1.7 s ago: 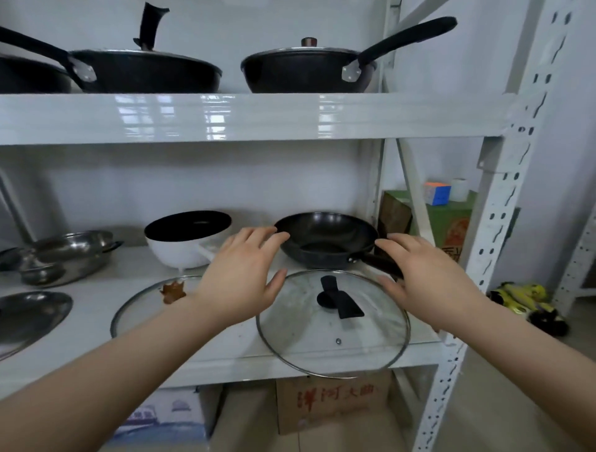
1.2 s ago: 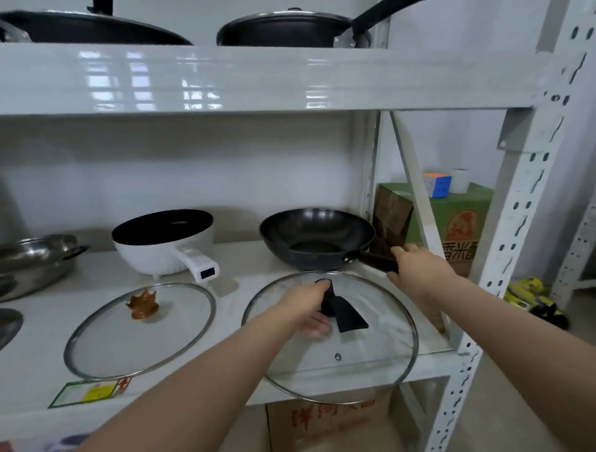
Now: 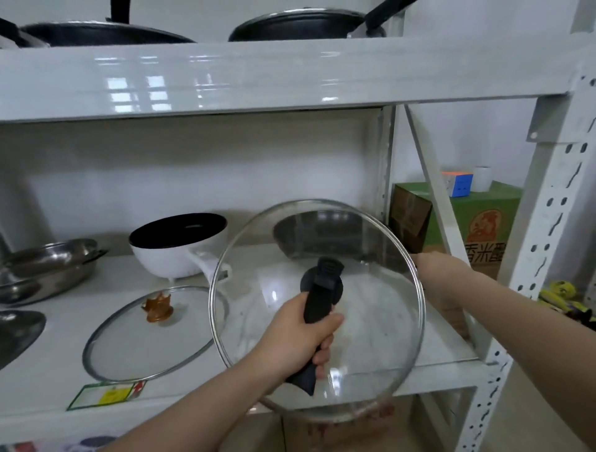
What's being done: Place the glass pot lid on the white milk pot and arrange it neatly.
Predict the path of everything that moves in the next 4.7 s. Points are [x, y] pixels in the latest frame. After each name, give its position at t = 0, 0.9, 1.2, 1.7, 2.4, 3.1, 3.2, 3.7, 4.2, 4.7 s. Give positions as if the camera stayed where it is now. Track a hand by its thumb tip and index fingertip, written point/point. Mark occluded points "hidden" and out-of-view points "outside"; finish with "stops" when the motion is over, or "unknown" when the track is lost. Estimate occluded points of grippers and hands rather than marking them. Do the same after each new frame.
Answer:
large glass lid with black handle: [317, 308] [335, 221] [338, 223] [335, 232] [336, 234] [334, 235] [334, 235] [335, 234] [331, 231] [331, 231]
left hand: [339, 313]/[332, 314] [327, 202]/[323, 200] [334, 204]/[330, 200] [331, 215]/[327, 210] [329, 214]/[327, 212] [331, 210]/[326, 210] [332, 210]/[327, 209] [332, 209]/[326, 209] [301, 202]/[296, 193] [245, 285]/[237, 255]
right hand: [410, 273]/[404, 267] [403, 268]/[398, 249] [403, 269]/[400, 254] [401, 270]/[402, 254] [402, 270]/[403, 253] [402, 271]/[403, 257] [403, 271]/[404, 255] [403, 271]/[406, 256] [389, 264]/[391, 243] [322, 287]/[324, 242]

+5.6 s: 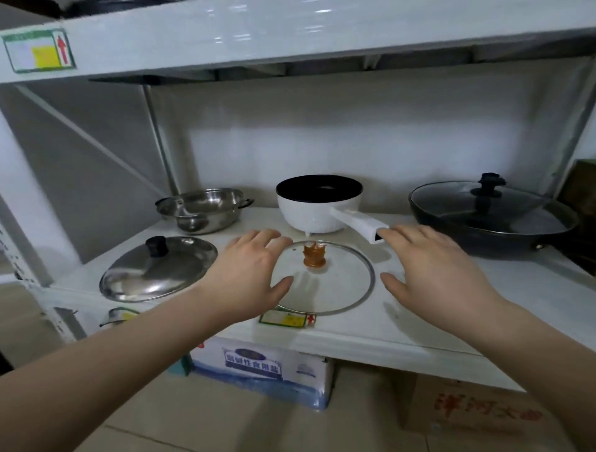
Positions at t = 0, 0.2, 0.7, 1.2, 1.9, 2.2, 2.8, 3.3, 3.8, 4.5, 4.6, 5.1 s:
glass lid with amber crown knob: [315, 277] [315, 277] [315, 277] [311, 282] [300, 169] [314, 173] [319, 187] stops
left hand: [297, 274]/[294, 235] [277, 256]/[281, 228] [313, 253]/[314, 223] [313, 260]/[312, 253] [301, 152]/[299, 150] [317, 155]/[315, 155] [324, 171]/[324, 168] [325, 173]/[324, 169] [259, 185]/[265, 159] [131, 236]/[142, 210] [133, 237]/[144, 212] [152, 234]/[165, 214]
right hand: [379, 270]/[374, 226] [335, 236]/[335, 202] [348, 229]/[350, 202] [356, 227]/[350, 207] [352, 224]/[349, 199] [352, 224]/[348, 198] [352, 224]/[348, 199] [351, 225]/[348, 200] [320, 210]/[321, 176] [210, 230]/[205, 195] [204, 230]/[201, 198] [199, 226]/[201, 199]

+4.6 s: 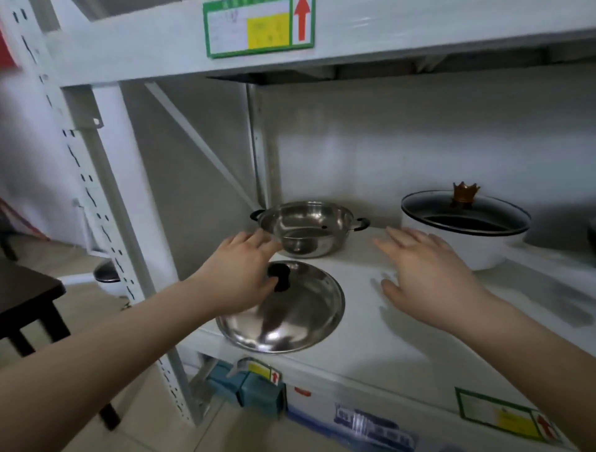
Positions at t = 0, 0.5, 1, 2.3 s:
steel lid with black knob: [281, 304] [281, 304] [278, 308] [298, 204]
left hand: [280, 275]/[286, 241] [282, 264]/[291, 238] [288, 280]/[299, 261] [298, 185]/[304, 173]
right hand: [379, 276]/[368, 229] [339, 259]/[336, 223] [351, 225]/[357, 237] [360, 231]/[355, 221]

